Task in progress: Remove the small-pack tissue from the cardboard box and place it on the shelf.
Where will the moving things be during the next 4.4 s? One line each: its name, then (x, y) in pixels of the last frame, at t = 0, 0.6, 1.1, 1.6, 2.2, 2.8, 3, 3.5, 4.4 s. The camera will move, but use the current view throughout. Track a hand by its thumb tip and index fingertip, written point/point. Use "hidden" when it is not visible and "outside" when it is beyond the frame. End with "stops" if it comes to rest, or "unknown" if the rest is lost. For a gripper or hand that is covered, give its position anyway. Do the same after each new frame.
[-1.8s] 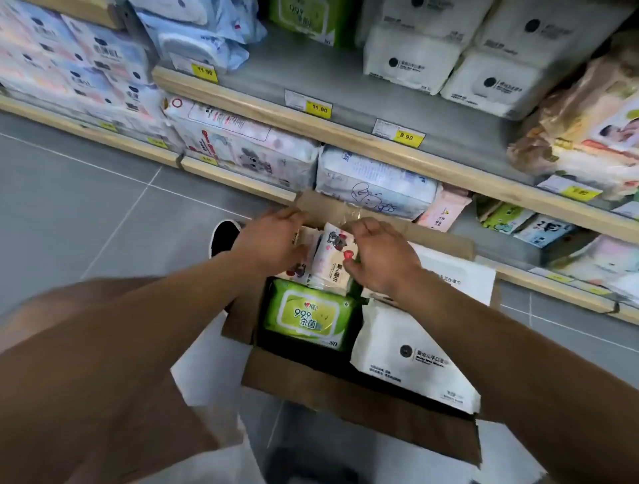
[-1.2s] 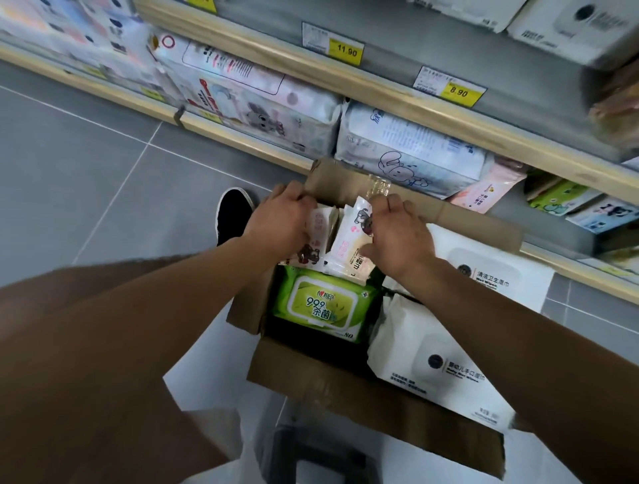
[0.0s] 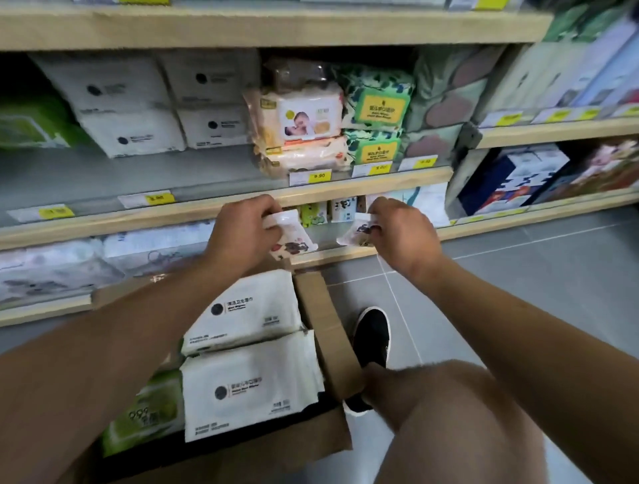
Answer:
small pink cartoon tissue pack: (358, 231) (351, 225) (345, 223) (344, 214) stops
small pink cartoon tissue pack: (290, 234) (310, 238) (308, 244) (306, 246) (319, 237) (327, 223) (324, 219) (316, 213) (314, 215)
left hand: (277, 229)/(282, 218) (306, 234)/(309, 225) (304, 240)/(309, 231) (300, 242)/(305, 233) (318, 233)/(319, 225) (323, 221)/(326, 214) (321, 215)/(319, 209) (332, 239)/(326, 219) (297, 252)/(294, 219)
right hand: (380, 228)/(374, 218) (362, 225)/(361, 220) (357, 229)/(355, 221) (344, 238)/(346, 206) (351, 245)/(355, 218) (354, 251)/(359, 222) (350, 252)/(358, 222) (348, 257)/(358, 228) (337, 243)/(341, 202)

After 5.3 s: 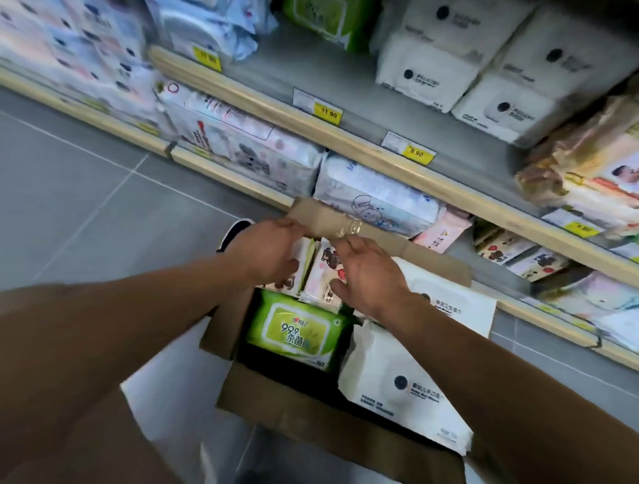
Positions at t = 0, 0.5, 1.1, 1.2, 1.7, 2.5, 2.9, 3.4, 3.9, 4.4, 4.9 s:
small pink cartoon tissue pack: (326, 273) (323, 274) (326, 277) (328, 279) (444, 270) (609, 317) (557, 290) (529, 283) (540, 271) stops
small pink cartoon tissue pack: (293, 269) (288, 267) (282, 269) (280, 269) (349, 251) (559, 303) (529, 288) (511, 285) (508, 283) (506, 280) (520, 268)
left hand: (293, 261)/(306, 230) (279, 259)/(292, 234) (269, 255)/(280, 245) (265, 258)/(276, 248) (330, 242)/(340, 227) (561, 298)/(560, 288) (532, 285)/(537, 275) (514, 281)/(520, 275) (511, 278)/(519, 273) (510, 275)/(516, 269) (523, 267)/(530, 260)
right hand: (333, 280)/(334, 238) (330, 276)/(337, 242) (339, 264)/(337, 253) (344, 265)/(342, 252) (471, 271)/(467, 243) (635, 338)/outside (570, 304)/(575, 295) (546, 295)/(549, 286) (543, 292)/(556, 265) (519, 296)/(537, 273) (520, 311)/(541, 285)

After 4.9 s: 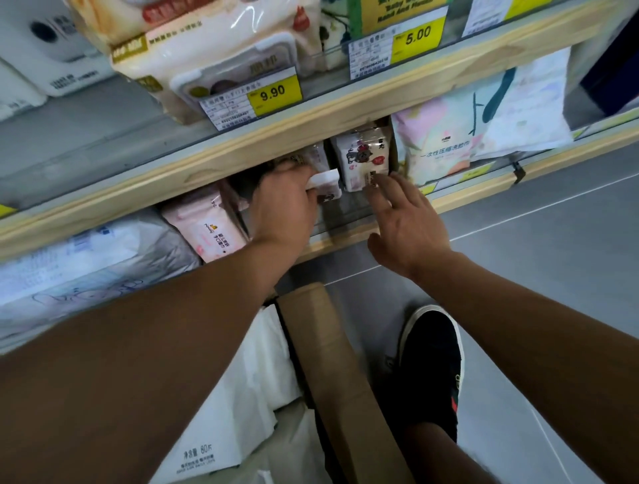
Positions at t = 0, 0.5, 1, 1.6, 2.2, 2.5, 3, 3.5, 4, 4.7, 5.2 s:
small pink cartoon tissue pack: (323, 186) (324, 177) (319, 173) (311, 173) stops
small pink cartoon tissue pack: (89, 428) (89, 428) (89, 428) (89, 428) (89, 428) (89, 428) (89, 428) (75, 435) outside outside (402, 227)
small green cartoon tissue pack: outside outside outside outside outside outside outside outside outside hidden (221, 304)
left hand: (311, 188)/(316, 171) (312, 172)/(300, 153) (300, 208)/(312, 162) (295, 255)/(298, 187) outside outside outside outside outside unknown
right hand: (372, 233)/(368, 180) (359, 238)/(359, 193) (360, 250)/(359, 206) (364, 233)/(348, 157) outside outside (17, 480)/outside (45, 452)/(28, 382) outside outside (456, 221)/(439, 193)

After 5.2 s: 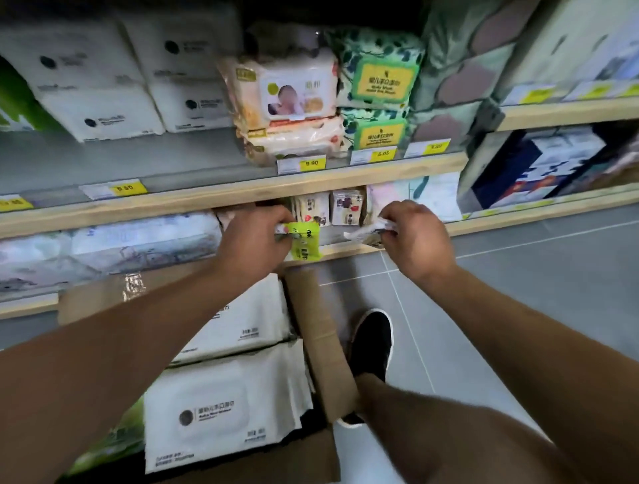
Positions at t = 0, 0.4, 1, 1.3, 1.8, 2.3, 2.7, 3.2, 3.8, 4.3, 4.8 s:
small pink cartoon tissue pack: (367, 232) (356, 219) (346, 209) stops
small green cartoon tissue pack: (302, 240) (309, 234) (310, 242) (308, 242) (306, 239) (321, 218) (320, 216) stops
left hand: (289, 237)/(295, 227) (301, 229)/(305, 218) (301, 237)/(306, 229) (299, 235)/(306, 227) (300, 231)/(305, 225) (315, 215)/(316, 205) (316, 211)/(315, 200) (322, 231)/(319, 203) (225, 290)/(220, 238) (34, 371)/(37, 318) (50, 366)/(60, 321)
right hand: (388, 231)/(383, 220) (370, 222)/(362, 213) (358, 221)/(351, 216) (354, 216)/(345, 199) (346, 241)/(341, 210) (351, 253)/(350, 222) (346, 253)/(350, 224) (348, 255)/(347, 224) (264, 279)/(260, 226) (107, 357)/(98, 310) (107, 356)/(98, 316)

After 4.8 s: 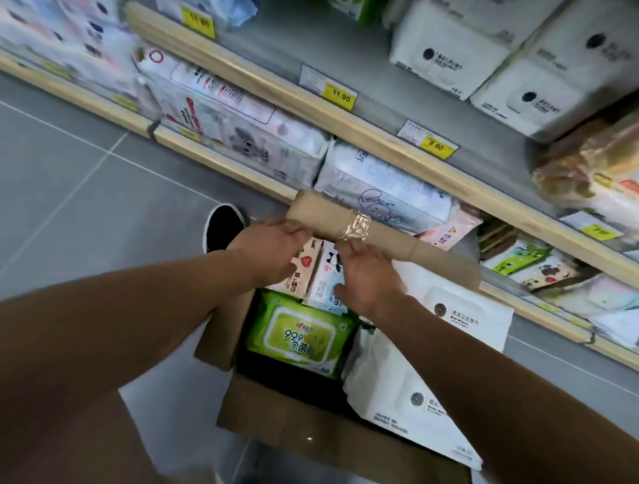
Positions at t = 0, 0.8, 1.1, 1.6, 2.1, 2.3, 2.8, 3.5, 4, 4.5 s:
small blue panda tissue pack: (327, 277) (327, 280) (350, 276) (517, 302) outside outside (580, 300) (538, 273) (546, 279) (539, 273)
small beige cartoon tissue pack: (300, 267) (288, 263) (295, 254) (448, 274) (629, 317) (620, 315) (544, 284) (514, 280) (524, 276) (528, 276)
left hand: (295, 263)/(312, 227) (284, 245)/(288, 230) (288, 248)/(292, 230) (441, 259)/(457, 241) (626, 307)/outside (620, 310)/(631, 300) (543, 281)/(555, 276) (514, 277)/(525, 274) (528, 272)/(534, 267) (539, 275)/(537, 269)
right hand: (338, 285)/(339, 242) (349, 270)/(334, 247) (375, 276)/(359, 253) (576, 317)/(567, 301) outside outside (601, 314)/(592, 300) (563, 288)/(567, 274) (526, 304)/(546, 280) (524, 302)/(548, 273)

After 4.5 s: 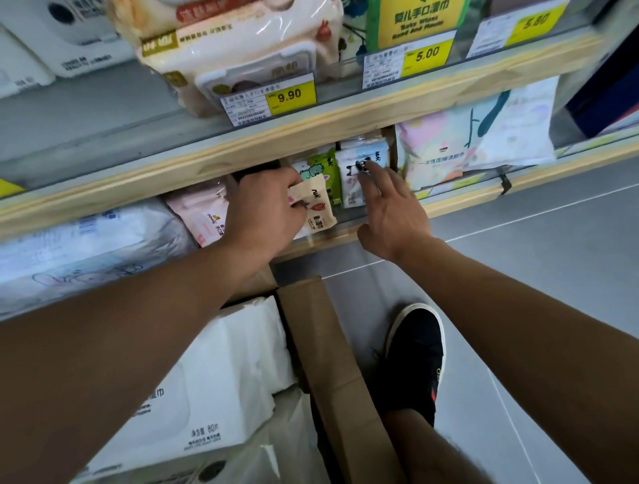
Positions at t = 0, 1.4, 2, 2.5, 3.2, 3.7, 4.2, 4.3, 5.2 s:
small beige cartoon tissue pack: (312, 206) (318, 183) stops
small blue panda tissue pack: (88, 417) (88, 417) (88, 417) (88, 417) (76, 417) outside outside outside (400, 196)
small green cartoon tissue pack: outside outside outside outside (22, 434) outside outside hidden (273, 251)
left hand: (304, 201)/(306, 191) (280, 260)/(270, 200) outside outside outside outside unknown
right hand: (364, 224)/(361, 167) (356, 278)/(344, 200) outside outside (63, 423)/(48, 382) outside outside outside (438, 190)/(431, 171)

